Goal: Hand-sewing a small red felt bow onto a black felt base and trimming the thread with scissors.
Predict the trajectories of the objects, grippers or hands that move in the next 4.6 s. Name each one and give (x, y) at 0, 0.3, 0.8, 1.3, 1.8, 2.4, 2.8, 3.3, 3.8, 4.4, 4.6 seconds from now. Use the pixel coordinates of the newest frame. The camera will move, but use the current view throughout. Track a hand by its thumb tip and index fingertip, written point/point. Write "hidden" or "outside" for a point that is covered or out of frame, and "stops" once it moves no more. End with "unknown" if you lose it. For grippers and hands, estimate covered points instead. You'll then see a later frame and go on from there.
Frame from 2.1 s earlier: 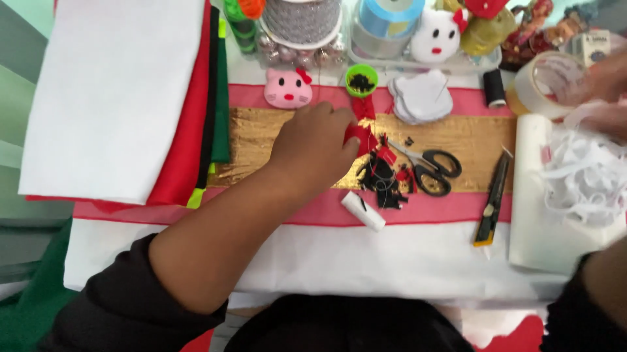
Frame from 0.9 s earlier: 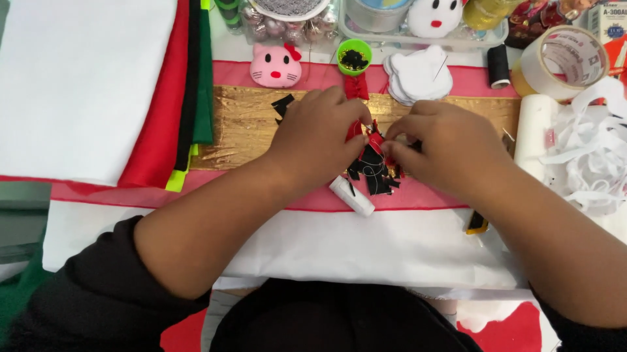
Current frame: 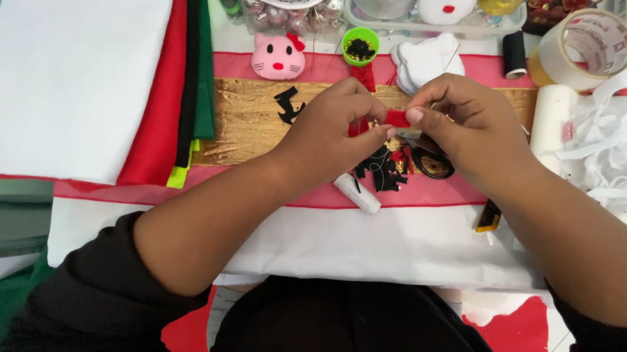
small red felt bow piece: (398, 118) (419, 97) (396, 117) (410, 115) (395, 118) (385, 107) (395, 119) (411, 109) (406, 119) stops
left hand: (392, 131)/(381, 132) (404, 145)/(381, 159) (394, 121)/(381, 128) (398, 125)/(388, 133) (391, 122)/(396, 119) (379, 111)/(378, 111) (386, 124)/(396, 113) (393, 116)/(401, 93) (396, 127)/(396, 125) stops
right hand: (410, 111)/(414, 115) (436, 93)/(438, 96) (448, 76)/(436, 120) (417, 112)/(421, 113) (426, 102)/(432, 103) (441, 89)/(448, 118) (421, 109)/(406, 108) (421, 112)/(421, 112) (414, 119)/(415, 115) (416, 119)/(417, 117) (413, 117)/(419, 120)

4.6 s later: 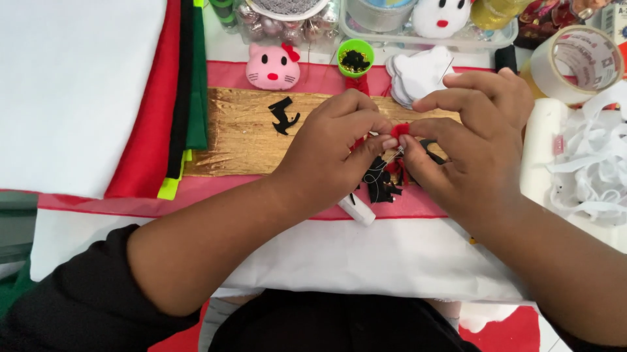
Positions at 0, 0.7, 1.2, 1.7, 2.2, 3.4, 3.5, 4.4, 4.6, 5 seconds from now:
right hand: (407, 130)/(413, 133) (401, 129)/(406, 133) (405, 139)/(408, 134) (409, 134)/(412, 140) (408, 132)/(415, 135) (408, 132)/(409, 129) (407, 131)/(414, 136) (408, 139)/(413, 142) (402, 140)/(406, 145) (407, 138)/(414, 139)

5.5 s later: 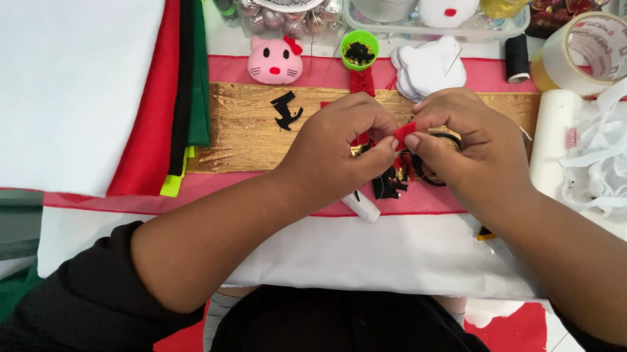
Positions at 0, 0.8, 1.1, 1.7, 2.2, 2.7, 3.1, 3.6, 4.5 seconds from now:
small red felt bow piece: (405, 132) (404, 123) (403, 122) (404, 123) (408, 129) (414, 138) (415, 143) (410, 123) (406, 126)
left hand: (388, 143)/(389, 145) (392, 131)/(394, 132) (391, 131)/(393, 132) (393, 131)/(392, 133) (397, 135)/(397, 140) (399, 143)/(396, 149) (405, 149)/(407, 142) (393, 123)/(368, 125) (398, 130)/(396, 132)
right hand: (411, 136)/(415, 137) (408, 127)/(417, 128) (412, 125)/(411, 124) (408, 129)/(415, 132) (413, 134)/(412, 133) (414, 141)/(415, 135) (417, 149)/(419, 134) (414, 126)/(409, 115) (405, 135)/(412, 129)

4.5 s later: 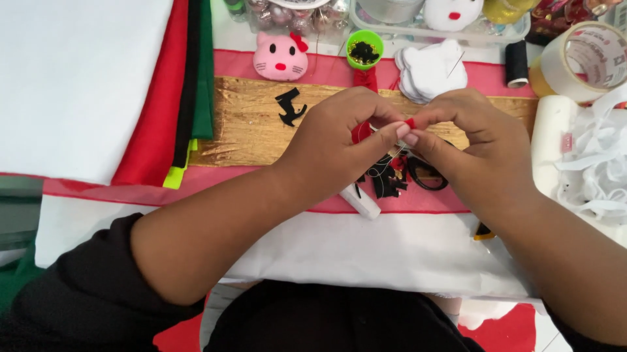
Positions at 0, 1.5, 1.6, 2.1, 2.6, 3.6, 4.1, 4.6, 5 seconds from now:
left hand: (402, 128)/(399, 130) (397, 136)/(399, 140) (398, 137)/(398, 141) (402, 136)/(406, 134) (394, 137)/(395, 142) (400, 134)/(399, 135) (398, 130)/(395, 133) (394, 132)/(392, 139) (407, 135)/(405, 134)
right hand: (407, 134)/(414, 128) (416, 135)/(417, 132) (415, 136)/(418, 135) (413, 133)/(420, 135) (416, 134)/(415, 135) (417, 130)/(420, 130) (415, 130)/(414, 131) (415, 129)/(413, 128) (423, 128)/(427, 128)

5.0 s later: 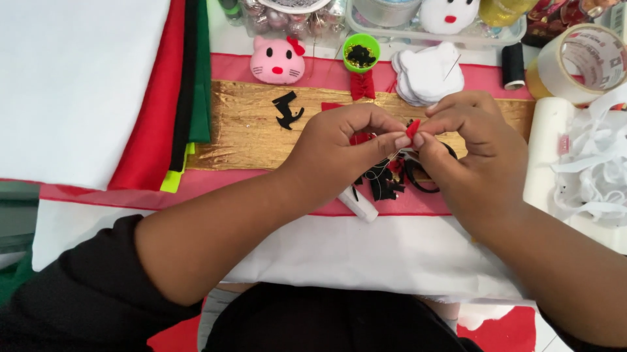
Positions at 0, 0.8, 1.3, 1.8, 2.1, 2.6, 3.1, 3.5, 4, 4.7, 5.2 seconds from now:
small red felt bow piece: (412, 129) (409, 129) (408, 130) (410, 138) (410, 138) (403, 148) (403, 148) (402, 150) (405, 150) stops
left hand: (404, 140)/(402, 138) (402, 135)/(405, 133) (401, 136)/(395, 125) (404, 145)/(385, 137) (393, 140)/(407, 121) (400, 156)/(402, 139) (401, 158)/(404, 139) (402, 155)/(401, 146) stops
right hand: (421, 132)/(424, 132) (417, 134)/(417, 133) (407, 146)/(415, 136) (411, 149)/(420, 148) (422, 132)/(432, 142) (413, 131)/(421, 144) (413, 131)/(419, 146) (414, 136)/(418, 149) (418, 136)/(422, 149) (414, 144)/(421, 139) (413, 144)/(423, 140)

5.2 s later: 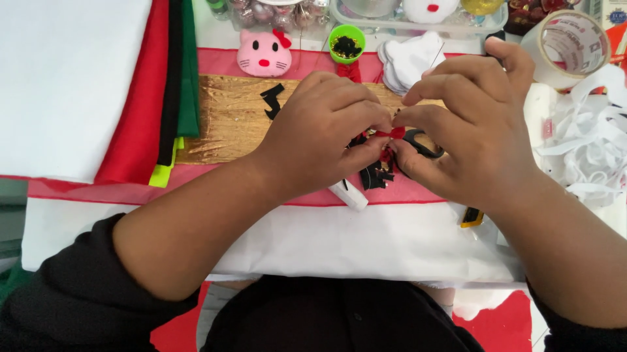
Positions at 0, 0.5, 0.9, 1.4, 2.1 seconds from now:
small red felt bow piece: (392, 133) (390, 136) (394, 130) (392, 127) (378, 123)
left hand: (387, 135)/(384, 128) (385, 139)/(387, 131) (389, 144)/(395, 118) (383, 150)/(396, 114) (374, 126)/(372, 119)
right hand: (396, 128)/(404, 122) (400, 124)/(400, 131) (425, 122)/(412, 130) (420, 113)/(403, 119) (382, 121)/(390, 119)

